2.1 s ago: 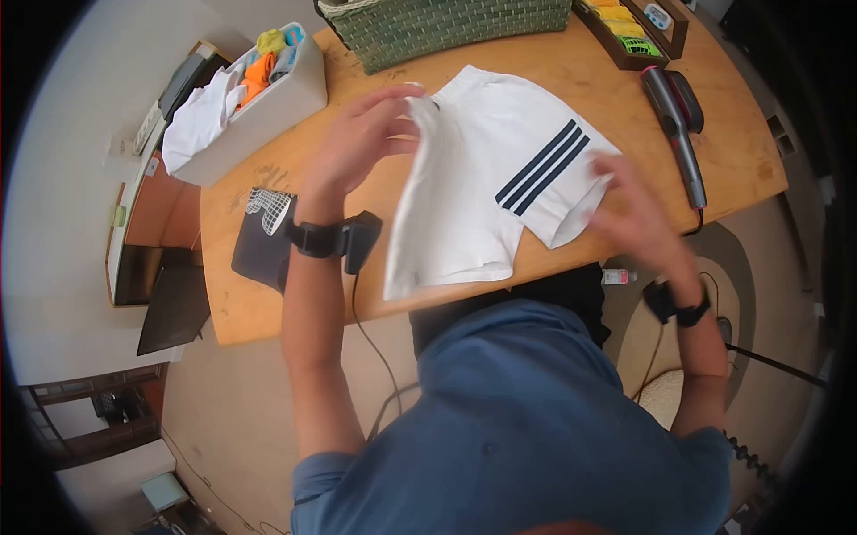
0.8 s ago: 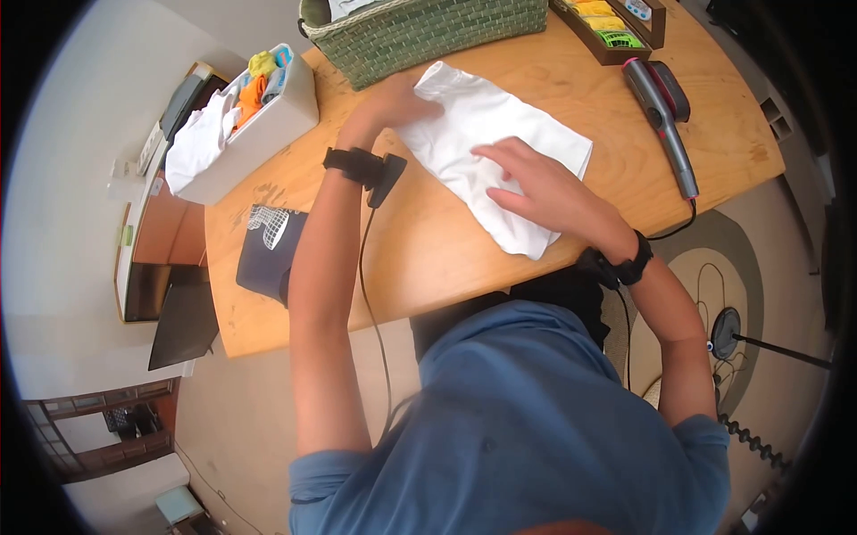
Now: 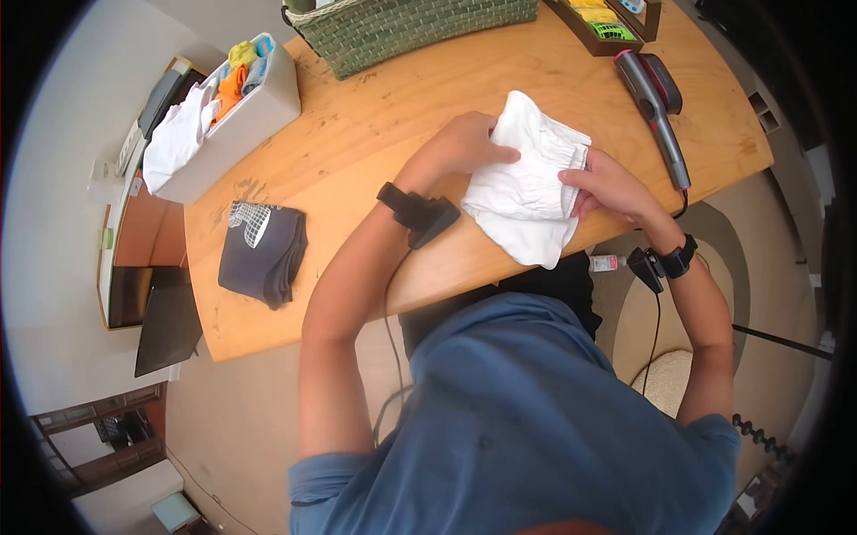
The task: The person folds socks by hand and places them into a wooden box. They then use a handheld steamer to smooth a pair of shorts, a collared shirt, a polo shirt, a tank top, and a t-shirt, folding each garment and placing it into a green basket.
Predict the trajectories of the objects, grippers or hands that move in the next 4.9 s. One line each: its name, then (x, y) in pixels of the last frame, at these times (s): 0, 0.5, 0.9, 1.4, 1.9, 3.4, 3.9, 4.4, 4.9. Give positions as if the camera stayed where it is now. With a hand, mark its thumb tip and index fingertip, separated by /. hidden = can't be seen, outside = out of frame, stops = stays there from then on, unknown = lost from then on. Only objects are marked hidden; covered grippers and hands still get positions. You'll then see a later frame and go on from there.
white shorts with navy stripes: (529, 185) (492, 96) outside outside stops
dark navy printed t-shirt: (262, 251) (262, 251) (262, 251) (283, 239) (393, 194) (385, 204) (392, 205) (411, 168) (459, 139)
left hand: (519, 154)/(501, 149) (462, 87)/(443, 65) (248, 107)/(248, 94) (284, 251)/(261, 235) (419, 219)/(403, 203) (426, 187)/(423, 173) (438, 151)/(448, 143) (207, 129)/(195, 109) (190, 161)/(183, 156)
right hand: (560, 176)/(552, 164) (510, 109)/(489, 62) outside (346, 99)/(334, 90) (412, 169)/(400, 150) (461, 196)/(453, 183) (497, 155)/(489, 135) (606, 102)/(591, 61) (644, 7)/outside

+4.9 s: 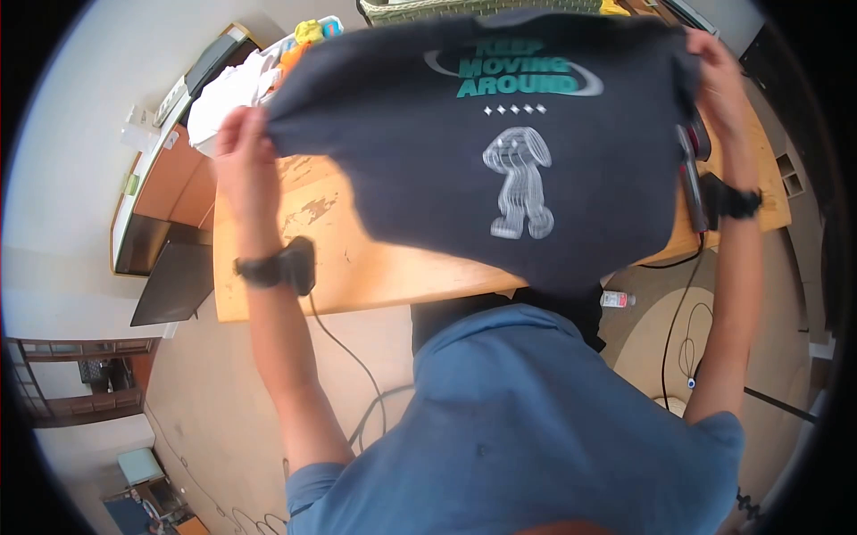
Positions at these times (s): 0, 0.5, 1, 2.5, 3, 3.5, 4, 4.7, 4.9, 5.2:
dark navy printed t-shirt: (509, 147) (501, 172) (503, 178) (492, 175) (492, 170) (494, 173) (497, 176) (499, 177) (500, 173) (483, 187)
gray and pink handheld steamer: (694, 167) (694, 167) (694, 167) (541, 92) (616, 94) (545, 123) (617, 110) (622, 281) (592, 264) (476, 118)
left hand: (253, 113)/(246, 108) (412, 220)/(398, 205) (416, 257)/(417, 252) (446, 114)/(450, 109) (443, 114)/(447, 110) unknown
right hand: (689, 56)/(686, 47) (605, 220)/(608, 182) (617, 213)/(608, 190) (574, 125)/(561, 126) (624, 121)/(619, 122) (581, 175)/(576, 169) (633, 162)/(627, 149) (675, 303)/(658, 286) (648, 311)/(632, 279) (532, 181)/(530, 185)

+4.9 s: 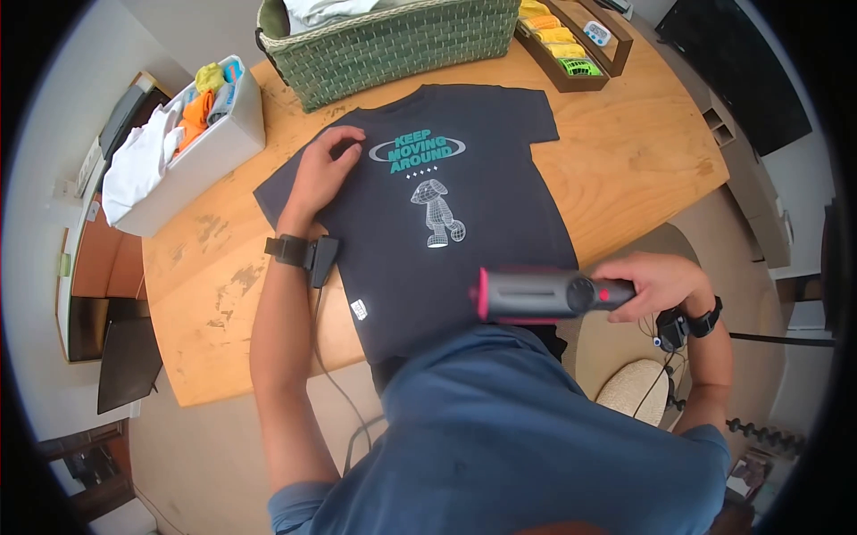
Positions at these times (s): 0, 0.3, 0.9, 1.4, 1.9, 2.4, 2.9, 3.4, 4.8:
dark navy printed t-shirt: (435, 217) (425, 226) (416, 236) (433, 219) (437, 215) (474, 265) (592, 277) (583, 231) (449, 216)
gray and pink handheld steamer: (549, 294) (405, 200) (257, 225) (452, 355) (610, 130) (693, 145) stops
left hand: (355, 148)/(358, 139) (275, 176)/(271, 165) (272, 198)/(268, 186) (274, 196)/(269, 183) (282, 192)/(269, 183) (513, 234)/(509, 213) (479, 189)/(462, 97) (363, 317)/(374, 189) (347, 183)/(348, 158)
right hand: (611, 321)/(589, 293) (476, 229)/(473, 231) (362, 211)/(363, 205) (545, 340)/(504, 326) (628, 180)/(630, 152) (487, 171)/(467, 161) (645, 236)/(567, 144) (693, 151)/(667, 117) (638, 169)/(649, 156)

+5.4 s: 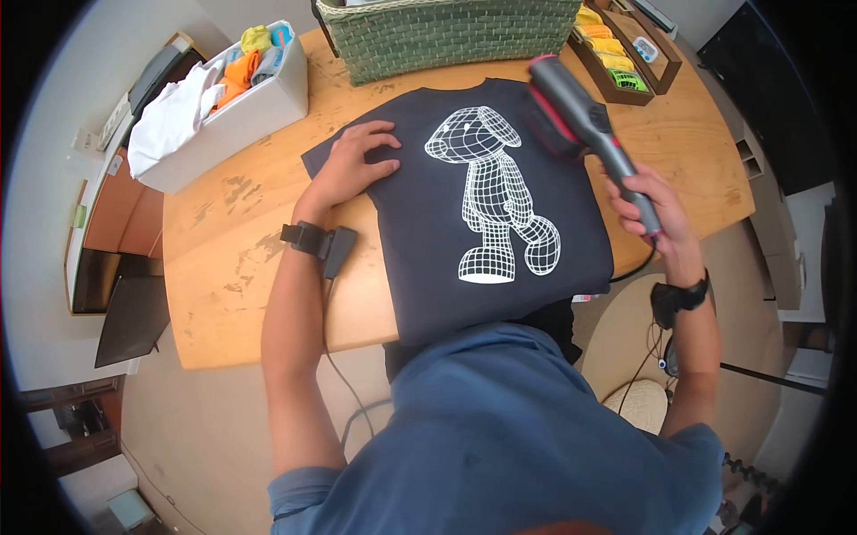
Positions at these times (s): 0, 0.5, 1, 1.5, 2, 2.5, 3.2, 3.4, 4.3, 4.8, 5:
dark navy printed t-shirt: (489, 207) (488, 206) (487, 208) (480, 212) (470, 213) (484, 205) (502, 206) (536, 213) (533, 192) (513, 205) (519, 206)
gray and pink handheld steamer: (587, 127) (619, 127) (612, 249) (550, 190) (397, 147) (546, 329) (661, 137) (663, 149) stops
left hand: (394, 167)/(395, 150) (391, 166)/(393, 149) (394, 166)/(396, 148) (348, 146)/(346, 131) (320, 169)/(318, 157) (322, 165)/(315, 152) (373, 111)/(366, 92) (528, 85)/(527, 71) (427, 166)/(409, 164) (449, 133)/(428, 128) (453, 132)/(438, 127)
right hand: (626, 177)/(606, 168) (631, 161)/(620, 155) (664, 291)/(647, 274) (611, 241)/(586, 235) (442, 177)/(440, 177) (619, 326)/(586, 301) (653, 182)/(665, 152) (594, 181)/(579, 159) (562, 168)/(562, 119) (587, 211)/(569, 162) (603, 218)/(580, 180)

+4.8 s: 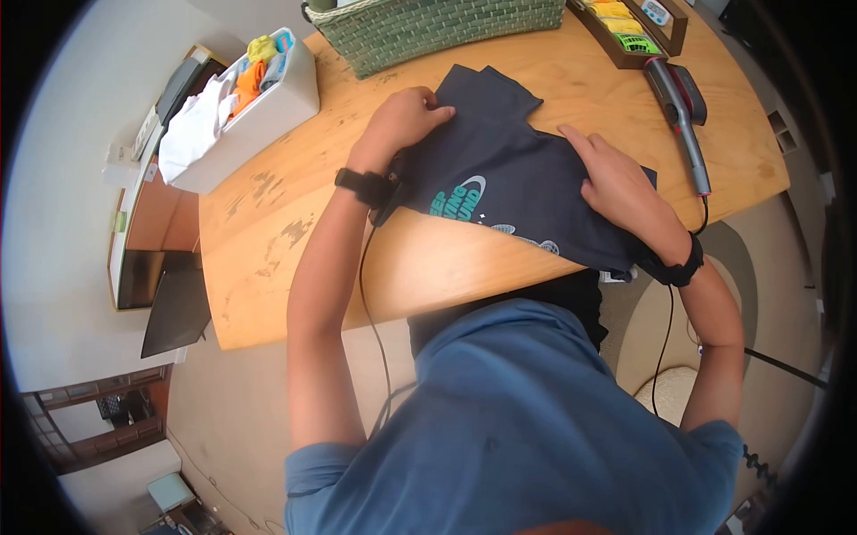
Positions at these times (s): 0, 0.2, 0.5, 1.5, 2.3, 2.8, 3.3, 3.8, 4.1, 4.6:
dark navy printed t-shirt: (516, 181) (522, 182) (523, 184) (529, 176) (522, 172) (526, 174) (481, 151) (526, 180) (520, 174) (494, 121)
left hand: (447, 114)/(429, 112) (453, 113)/(439, 110) (438, 110)/(425, 113) (440, 114)/(426, 115) (447, 103)/(430, 94) (462, 129)/(453, 119) (385, 113)/(375, 106) (539, 101)/(535, 97) (479, 145)/(465, 135) (438, 86)/(433, 72)
right hand: (593, 183)/(568, 132) (612, 190)/(582, 151) (637, 189)/(607, 157) (644, 236)/(657, 190) (657, 219)/(650, 182) (603, 206)/(588, 180) (573, 157)/(562, 127) (551, 127)/(538, 120) (556, 164)/(554, 117) (505, 83)/(488, 61)

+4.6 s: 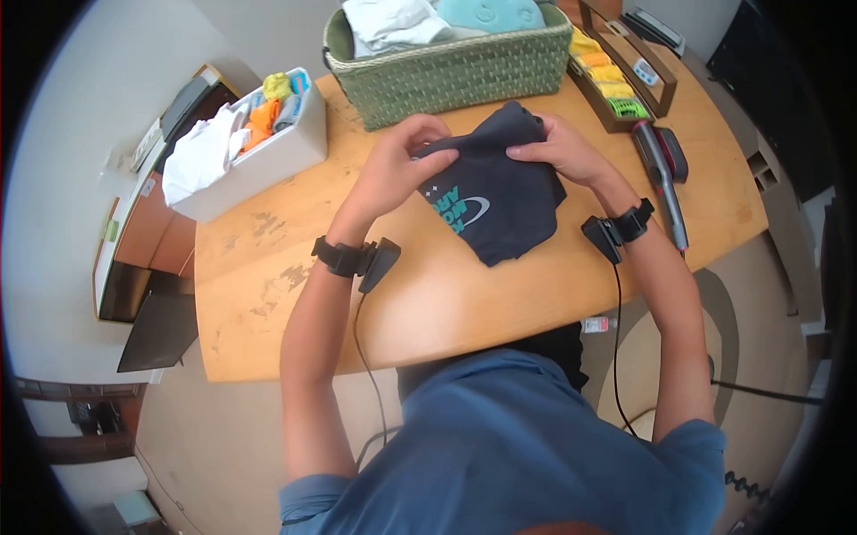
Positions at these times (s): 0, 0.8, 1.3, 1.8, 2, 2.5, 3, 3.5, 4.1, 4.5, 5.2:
dark navy printed t-shirt: (493, 185) (396, 12) stops
left hand: (451, 155)/(447, 140) (398, 140)/(409, 146) (407, 146)/(413, 148) (599, 298)/(633, 259) (598, 307)/(639, 272) (600, 302)/(639, 275) (604, 296)/(638, 273) (603, 299)/(640, 274) (597, 301)/(637, 274) (603, 294)/(639, 274) (606, 293)/(641, 274)
right hand: (511, 155)/(496, 132) (395, 36)/(393, 37) (501, 82)/(503, 94) (544, 79)/(542, 88) (541, 79)/(537, 86) (538, 80)/(532, 86) stops

